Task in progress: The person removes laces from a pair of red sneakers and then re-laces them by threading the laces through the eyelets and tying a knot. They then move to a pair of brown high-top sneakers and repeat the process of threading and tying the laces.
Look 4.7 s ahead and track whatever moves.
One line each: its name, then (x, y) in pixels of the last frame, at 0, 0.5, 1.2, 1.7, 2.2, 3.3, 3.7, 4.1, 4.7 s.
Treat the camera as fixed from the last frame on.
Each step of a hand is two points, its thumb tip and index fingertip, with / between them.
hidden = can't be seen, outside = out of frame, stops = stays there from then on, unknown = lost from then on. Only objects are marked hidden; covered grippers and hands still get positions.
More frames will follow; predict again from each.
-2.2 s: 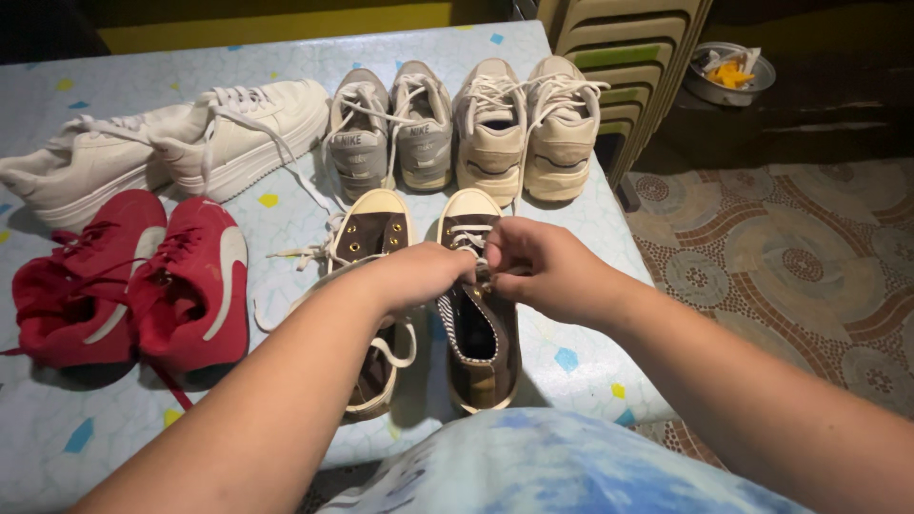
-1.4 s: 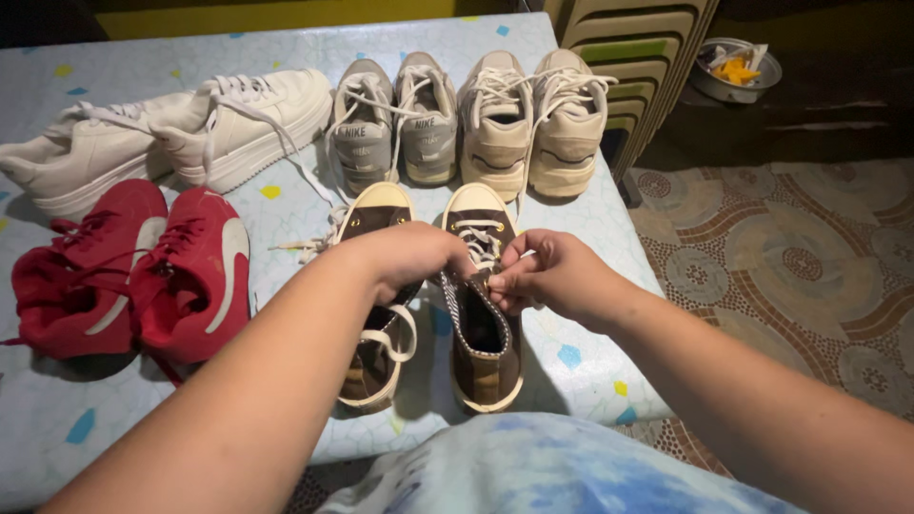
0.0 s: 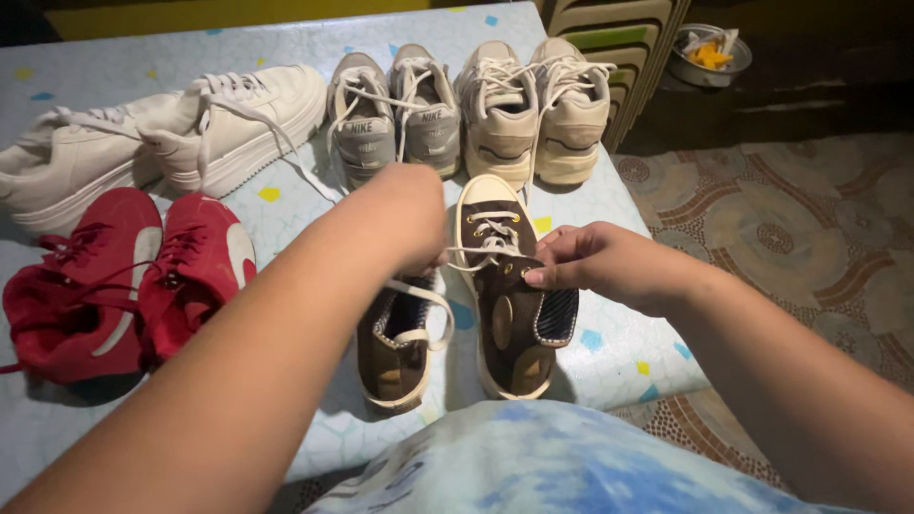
brown high-top sneaker: (507, 293) (513, 296) (522, 288) (522, 288) (522, 288) (528, 291) (524, 286) (513, 282) (534, 291)
white shoelace: (483, 250) (506, 245) (542, 254) (500, 255) (548, 230) (525, 246) (512, 240) (506, 241) (557, 243)
left hand: (445, 262)/(426, 238) (501, 259)/(499, 259) (471, 200)/(466, 202) (467, 274)/(450, 276) (353, 64)/(351, 105) (512, 260)/(503, 268) (520, 265)/(508, 273) (516, 253)/(494, 265) (549, 227)/(526, 212)
right hand: (532, 282)/(548, 291) (526, 276)/(532, 285) (776, 112)/(745, 109) (597, 200)/(595, 170) (607, 90)/(620, 115) (560, 267)/(562, 261) (550, 262)/(545, 262) (519, 287)/(523, 274) outside

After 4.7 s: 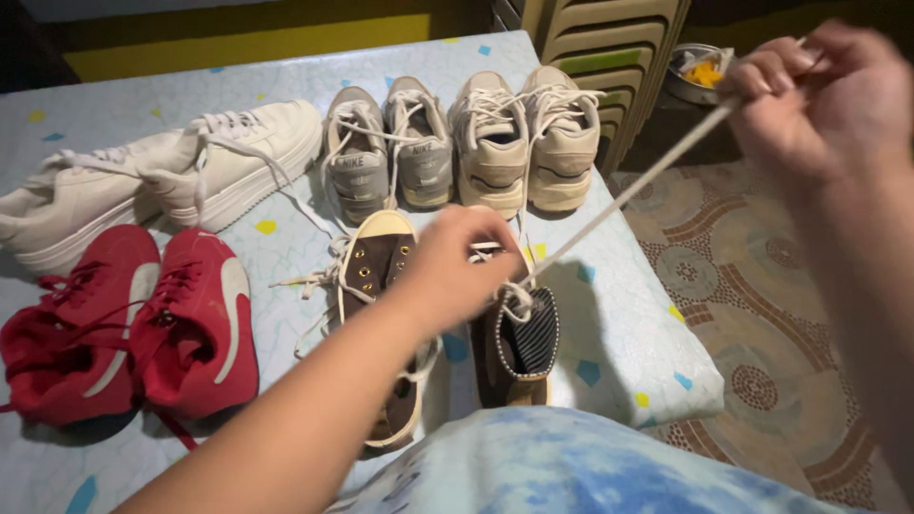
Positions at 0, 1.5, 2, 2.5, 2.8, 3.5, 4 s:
brown high-top sneaker: (511, 326) (499, 331) (595, 153) (88, 354) stops
brown high-top sneaker: (378, 297) (378, 297) (378, 297) (378, 297) (449, 304) (368, 335) (368, 335)
white shoelace: (536, 276) (485, 288) (482, 118) (46, 282) stops
white shoelace: (328, 288) (328, 288) (328, 288) (358, 282) (278, 271) (101, 333) (284, 204)
red sneaker with white stripe: (197, 321) (197, 321) (252, 290) (33, 333) stops
left hand: (523, 262)/(502, 246) (296, 116)/(319, 115) (289, 338)/(281, 281) (229, 185)/(231, 187) (385, 247)/(388, 219) (341, 207)/(312, 243) (237, 167)/(235, 183)
right hand: (811, 15)/(822, 33) (504, 336)/(529, 300) (562, 150)/(557, 149) (428, 244)/(447, 246) (433, 254)/(442, 254) (360, 228)/(353, 225) (488, 204)/(496, 229)

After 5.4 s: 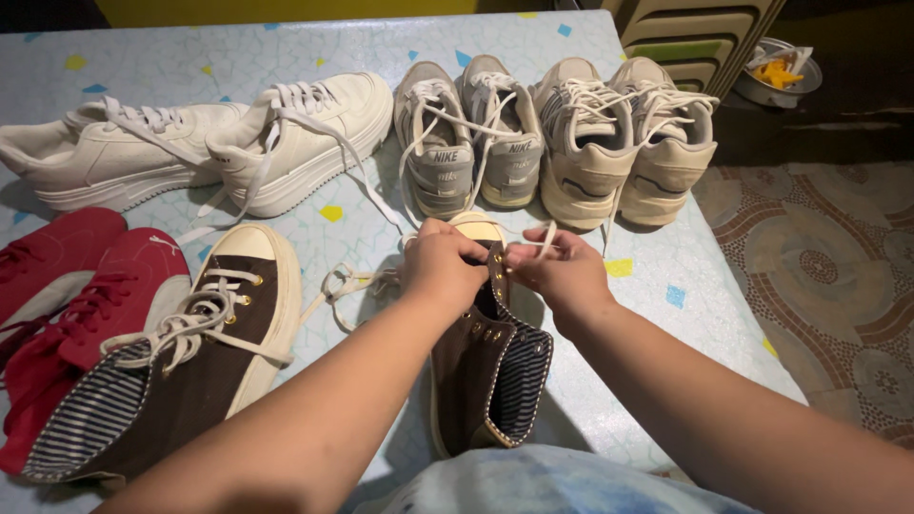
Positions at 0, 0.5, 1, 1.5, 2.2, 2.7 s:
brown high-top sneaker: (483, 343) (484, 346) (485, 344) (484, 343) (491, 343) (498, 390)
white shoelace: (378, 278) (375, 281) (379, 277) (376, 277) (510, 290) (418, 339)
left hand: (486, 273)/(484, 262) (490, 275)/(488, 262) (489, 278)/(485, 261) (490, 277)/(484, 261) (495, 280)/(499, 280) (648, 226)/(659, 240)
right hand: (519, 256)/(528, 234) (513, 251)/(517, 239) (509, 245)/(525, 218) (504, 247)/(518, 222) (506, 295)/(501, 293) (538, 269)/(525, 292)

